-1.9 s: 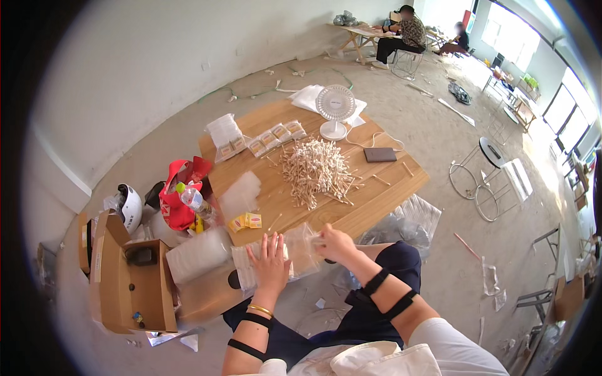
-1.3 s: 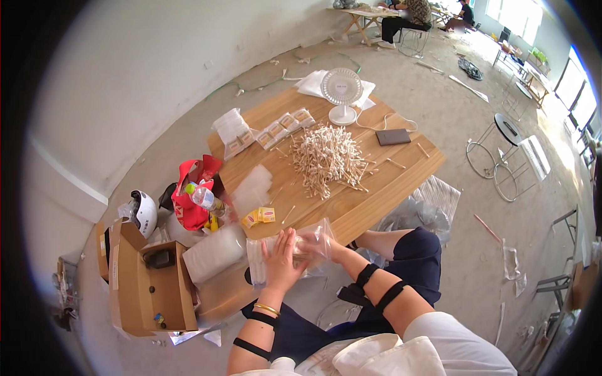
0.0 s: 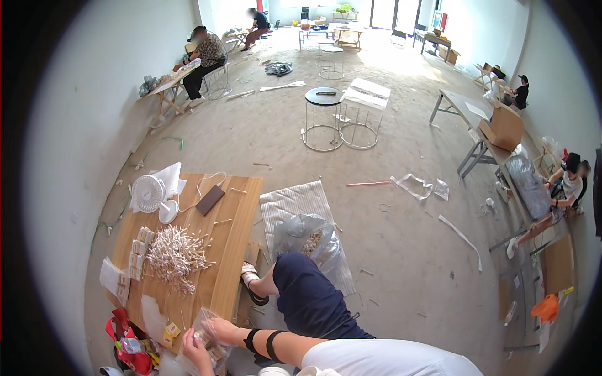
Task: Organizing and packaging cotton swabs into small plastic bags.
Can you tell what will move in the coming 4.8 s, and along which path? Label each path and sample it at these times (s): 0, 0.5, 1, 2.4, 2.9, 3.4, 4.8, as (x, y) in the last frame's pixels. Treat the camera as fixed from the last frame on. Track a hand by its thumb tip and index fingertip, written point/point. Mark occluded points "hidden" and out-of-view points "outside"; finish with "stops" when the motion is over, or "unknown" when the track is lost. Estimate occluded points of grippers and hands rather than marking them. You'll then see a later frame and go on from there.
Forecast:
large clear zip bag of swab packs: (204, 342) (199, 339) (198, 340) (218, 348) (218, 348) (218, 348) (209, 347)
small cotton swab pack: (140, 247) (140, 247) (140, 247) (140, 247) (139, 243) (142, 270) (222, 335)
left hand: (200, 341)/(190, 329) (197, 336)/(189, 336) (199, 336)/(188, 330) (217, 333)/(203, 325) (222, 335)/(204, 325) (219, 336)/(205, 326) (247, 356)/(246, 364)
right hand: (205, 334)/(205, 328) (211, 338)/(212, 336) (209, 336)/(212, 334) (144, 254)/(145, 249) (141, 250)/(145, 232) (151, 273)/(148, 260) (233, 351)/(227, 346)

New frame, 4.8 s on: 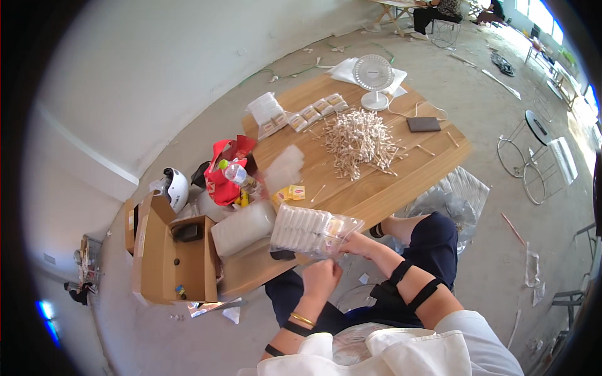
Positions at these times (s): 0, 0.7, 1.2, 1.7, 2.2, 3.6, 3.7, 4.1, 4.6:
small cotton swab pack: (337, 232) (326, 242) (326, 235) (328, 236) hidden hidden hidden hidden hidden
small cotton swab pack: (298, 122) (298, 122) (298, 122) (298, 122) (298, 122) (298, 122) (298, 122) (289, 130) (288, 124)
left hand: (339, 266)/(330, 272) (344, 268)/(339, 271) (352, 257)/(347, 260) (328, 249)/(301, 219) (321, 247)/(298, 219) (334, 235)/(328, 214) (334, 235)/(326, 211) unknown
right hand: (330, 253)/(326, 243) (325, 254)/(321, 244) (327, 248)/(322, 237) (329, 249)/(327, 238) (327, 248)/(326, 231) (299, 126)/(307, 123) (300, 128)/(309, 126) (298, 134)/(304, 122) (300, 130)/(307, 121)

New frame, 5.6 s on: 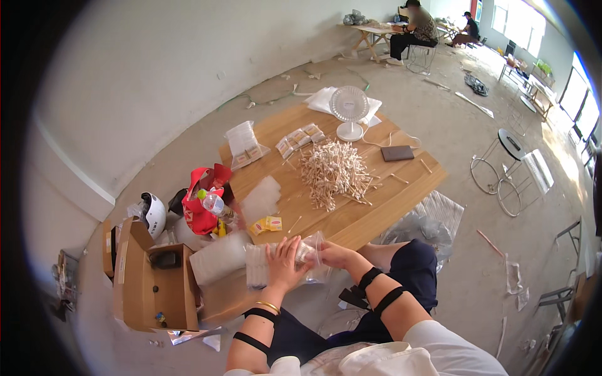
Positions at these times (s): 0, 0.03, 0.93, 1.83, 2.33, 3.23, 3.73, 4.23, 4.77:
small cotton swab pack: (286, 147) (286, 147) (286, 147) (286, 147) (286, 147) (286, 147) (281, 151) (308, 177) (340, 256)
right hand: (307, 257)/(297, 251) (305, 257)/(297, 249) (313, 263)/(310, 245) (463, 188)/(466, 182) (469, 151)/(477, 149) (290, 148)/(297, 146) (282, 155)/(293, 144) (321, 186)/(324, 170) (340, 257)/(341, 245)

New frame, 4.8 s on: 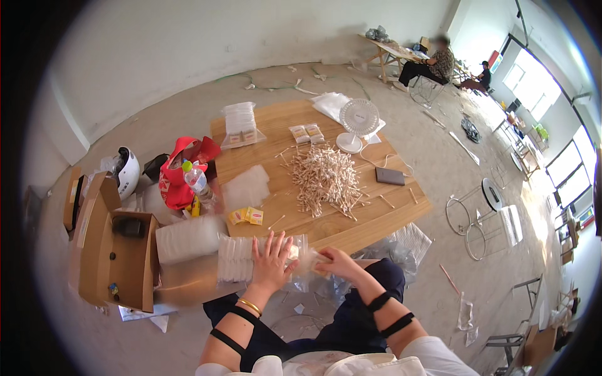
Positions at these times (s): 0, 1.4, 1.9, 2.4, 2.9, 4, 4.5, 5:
large clear zip bag of swab packs: (263, 258) (255, 265) (273, 267) (256, 264) (263, 272) (260, 253) (264, 243) (264, 255)
small cotton swab pack: (320, 264) (283, 274) (270, 255) (248, 256) hidden hidden hidden hidden
left hand: (299, 262)/(290, 238) (277, 286)/(273, 289) (250, 243)/(253, 257) (223, 245)/(225, 258) (276, 294)/(265, 280) (253, 242)/(249, 241) (263, 247)/(261, 247) (268, 266)/(267, 265)
right hand: (317, 265)/(320, 252) (274, 272)/(278, 272) (267, 255)/(285, 267) (258, 271)/(262, 259) (249, 266)/(254, 265) (272, 241)/(270, 239) (280, 239)/(275, 238) (318, 150)/(320, 151)

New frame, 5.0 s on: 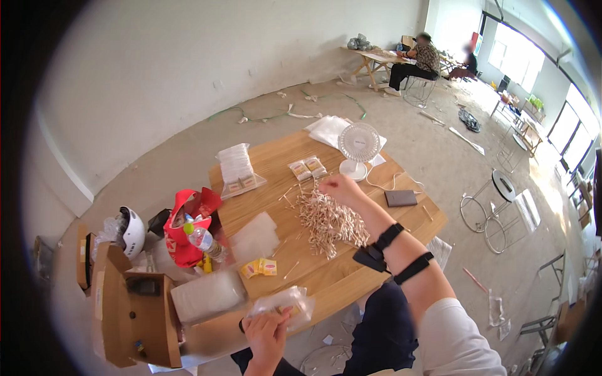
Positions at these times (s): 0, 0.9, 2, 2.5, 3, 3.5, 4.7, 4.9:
small cotton swab pack: (315, 167) (317, 160) (279, 292) (278, 291) (279, 297) (288, 301) (271, 314) (271, 316)
left hand: (288, 320)/(287, 320) (288, 339)/(285, 338) (312, 325)/(307, 326) (310, 330)/(308, 329) (309, 331)/(306, 329) (307, 330)/(302, 327) (305, 341)/(302, 340) (302, 338)/(298, 336)
right hand: (320, 188)/(322, 188) (319, 166)/(332, 163) (282, 298)/(288, 288) (272, 295)/(280, 279) (290, 301)/(296, 283) (300, 304)/(302, 287) (283, 321)/(284, 308) (300, 319)/(297, 303)

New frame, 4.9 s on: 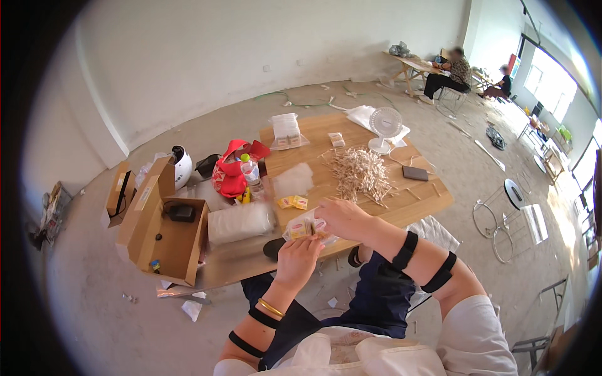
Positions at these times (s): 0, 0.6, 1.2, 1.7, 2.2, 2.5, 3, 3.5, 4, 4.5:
large clear zip bag of swab packs: (307, 230) (310, 231) (312, 227) (313, 219) stops
left hand: (321, 247)/(318, 243) (323, 246)/(320, 236) (323, 246)/(320, 231) (321, 240)/(325, 225) (312, 215)/(309, 211) (310, 218)/(306, 215) (306, 221)/(302, 219) stops
right hand: (322, 233)/(322, 220) (325, 237)/(328, 228) (334, 216)/(337, 216) (330, 202)/(332, 203) (328, 206)/(327, 205) (335, 210)/(333, 204) (334, 214)/(332, 210) (335, 212)/(334, 209) stops

